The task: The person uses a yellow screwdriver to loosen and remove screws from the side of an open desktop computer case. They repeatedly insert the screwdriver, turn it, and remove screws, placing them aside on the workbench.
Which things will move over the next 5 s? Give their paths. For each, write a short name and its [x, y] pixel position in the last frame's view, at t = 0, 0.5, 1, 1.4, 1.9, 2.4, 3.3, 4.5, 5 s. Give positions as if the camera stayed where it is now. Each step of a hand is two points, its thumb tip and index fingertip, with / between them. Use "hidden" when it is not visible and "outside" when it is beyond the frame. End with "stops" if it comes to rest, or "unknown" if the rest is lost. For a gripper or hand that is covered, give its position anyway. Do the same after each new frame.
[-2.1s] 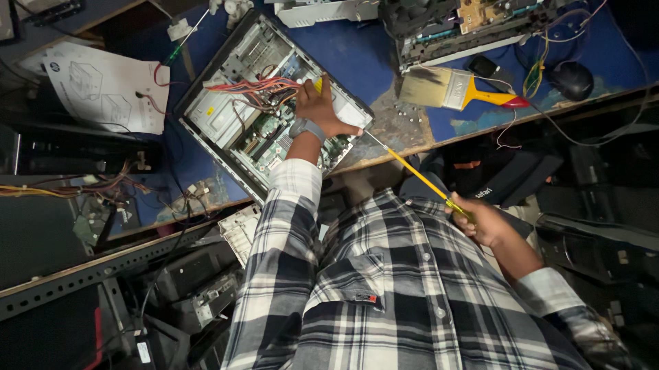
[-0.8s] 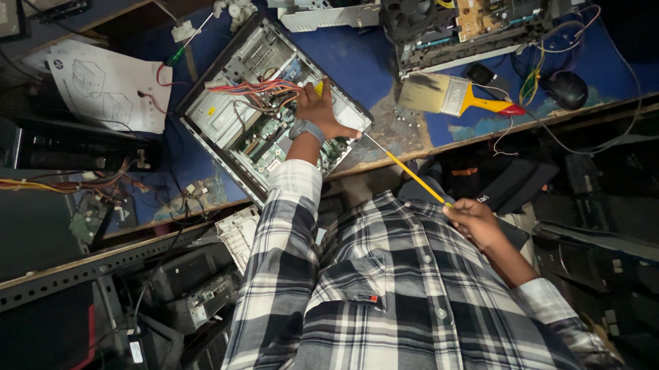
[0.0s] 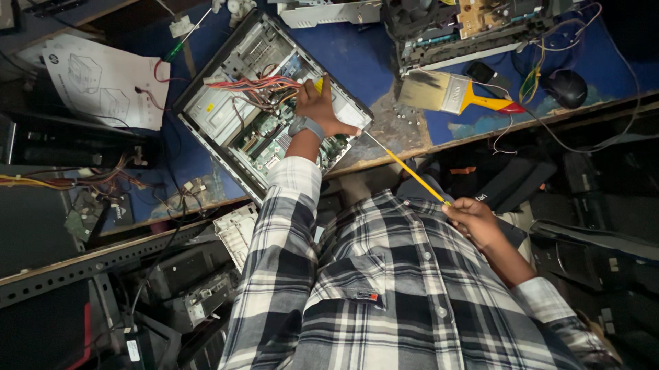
right hand: [447, 209]/[450, 213] [447, 201]/[441, 214] [439, 204]/[445, 209] [447, 192]/[445, 208] [430, 204]/[439, 210] [436, 197]/[440, 210] [432, 195]/[428, 217] [437, 195]/[421, 222] [431, 198]/[431, 218]

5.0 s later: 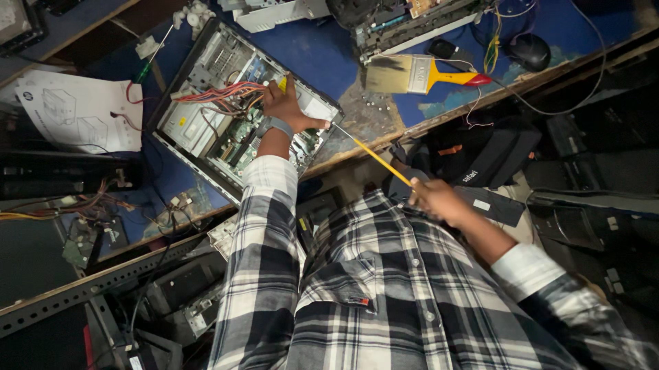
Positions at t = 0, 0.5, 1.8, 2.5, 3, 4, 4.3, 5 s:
long yellow screwdriver: [385, 164] [387, 163] [450, 144] [451, 145] [429, 154] [402, 196] stops
left hand: [329, 128]/[287, 71] [330, 129]/[288, 70] [369, 100]/[371, 100] [368, 101]/[364, 98] [348, 142]/[350, 136] [339, 154]/[339, 146] [341, 155]/[341, 146] [346, 151]/[343, 141]
right hand: [413, 181]/[416, 200] [412, 187]/[424, 191] [476, 171]/[479, 185] [478, 171]/[480, 181] [462, 184]/[461, 192] [431, 224]/[434, 230] [431, 224]/[434, 230] [432, 216]/[431, 232]

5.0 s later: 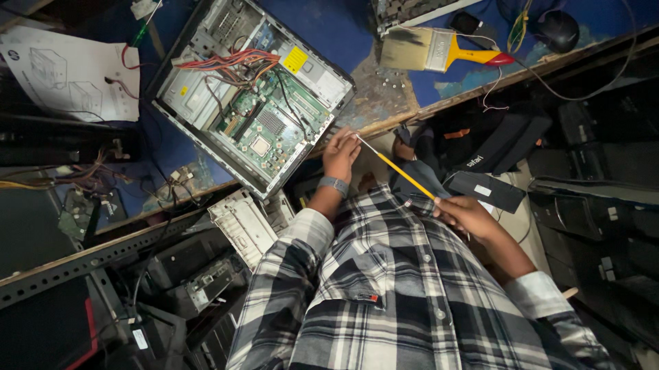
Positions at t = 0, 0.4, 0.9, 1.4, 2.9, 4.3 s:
long yellow screwdriver: [408, 178] [399, 167] [392, 161] [394, 160] [389, 156] [378, 156]
small metal screw: [355, 134] [352, 125] [344, 119] [347, 119] [345, 117] [328, 112]
left hand: [355, 130]/[352, 119] [352, 117]/[340, 120] [341, 108]/[331, 115] [343, 105]/[333, 115] [349, 111]/[338, 111] [332, 125]/[323, 111]
right hand: [439, 200]/[436, 216] [422, 189]/[422, 204] [410, 179]/[416, 192] [413, 179]/[426, 191] [409, 178]/[422, 192] [397, 181]/[402, 189]

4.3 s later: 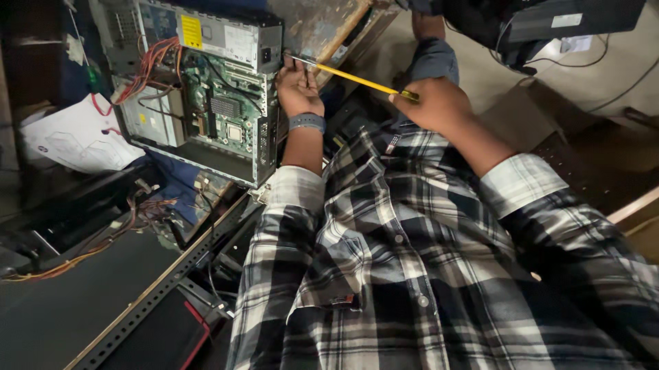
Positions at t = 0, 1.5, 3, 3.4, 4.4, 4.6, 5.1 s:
long yellow screwdriver: [359, 80] [354, 83] [368, 73] [368, 75] [379, 69] [378, 67] [378, 62]
left hand: [297, 67]/[282, 55] [291, 75]/[274, 63] [304, 45]/[299, 49] [307, 46]/[308, 41] [325, 44]/[321, 38] [326, 33]/[319, 43] [333, 37]/[330, 36]
right hand: [392, 100]/[406, 104] [387, 101]/[403, 108] [401, 90]/[414, 76] [401, 89]/[413, 95] [410, 67]/[417, 84] [408, 88]/[422, 87] [407, 67]/[424, 73]

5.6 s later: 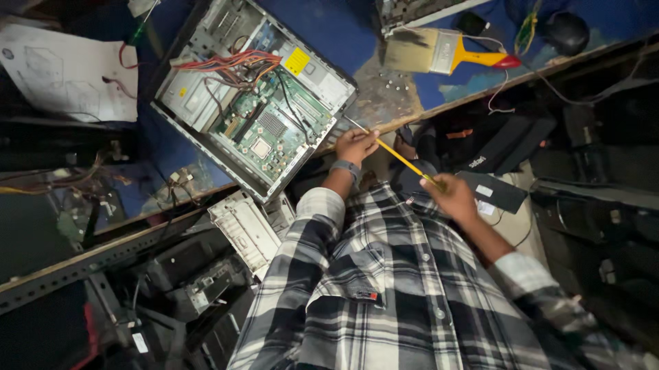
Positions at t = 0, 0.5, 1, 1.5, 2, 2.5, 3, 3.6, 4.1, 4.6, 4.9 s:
long yellow screwdriver: [397, 156] [395, 153] [395, 151] [397, 153] [392, 158] [390, 156] [393, 152] [388, 154] [455, 162] [484, 163] [478, 158]
left hand: [382, 123]/[375, 122] [384, 127]/[378, 123] [384, 125]/[377, 122] [379, 123]/[373, 115] [377, 128]/[371, 117] [383, 126]/[380, 124] [339, 135]/[327, 115] [341, 124]/[327, 107] [402, 105]/[400, 95] [411, 73]/[402, 74] [413, 77]/[409, 74]
right hand: [419, 179]/[427, 186] [418, 178]/[424, 182] [417, 173]/[423, 179] [411, 179]/[418, 178] [413, 164]/[404, 186] [409, 179]/[417, 176] [413, 174]/[420, 170] [414, 166]/[409, 186] [479, 194]/[469, 211] [510, 201]/[497, 218] [507, 191]/[498, 211]

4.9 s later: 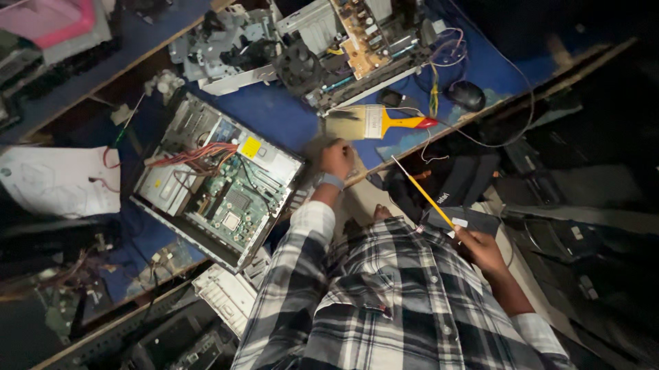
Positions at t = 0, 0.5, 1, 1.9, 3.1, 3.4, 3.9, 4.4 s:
long yellow screwdriver: [429, 200] [384, 208] [375, 213] [374, 212] [362, 200] stops
small metal screw: hidden [329, 186] [321, 193] [321, 189] [314, 174] stops
left hand: [356, 142]/[352, 140] [324, 180]/[325, 177] [319, 188]/[318, 181] [318, 181]/[308, 181] [311, 167]/[301, 168] [323, 168]/[322, 166] [334, 171]/[333, 167] [337, 167]/[331, 168]
right hand: [459, 228]/[457, 246] [419, 221]/[426, 235] [411, 225]/[418, 239] [401, 221]/[410, 240] [381, 205]/[385, 231] [381, 217]/[387, 220] [390, 200]/[392, 220] [386, 198]/[388, 216]

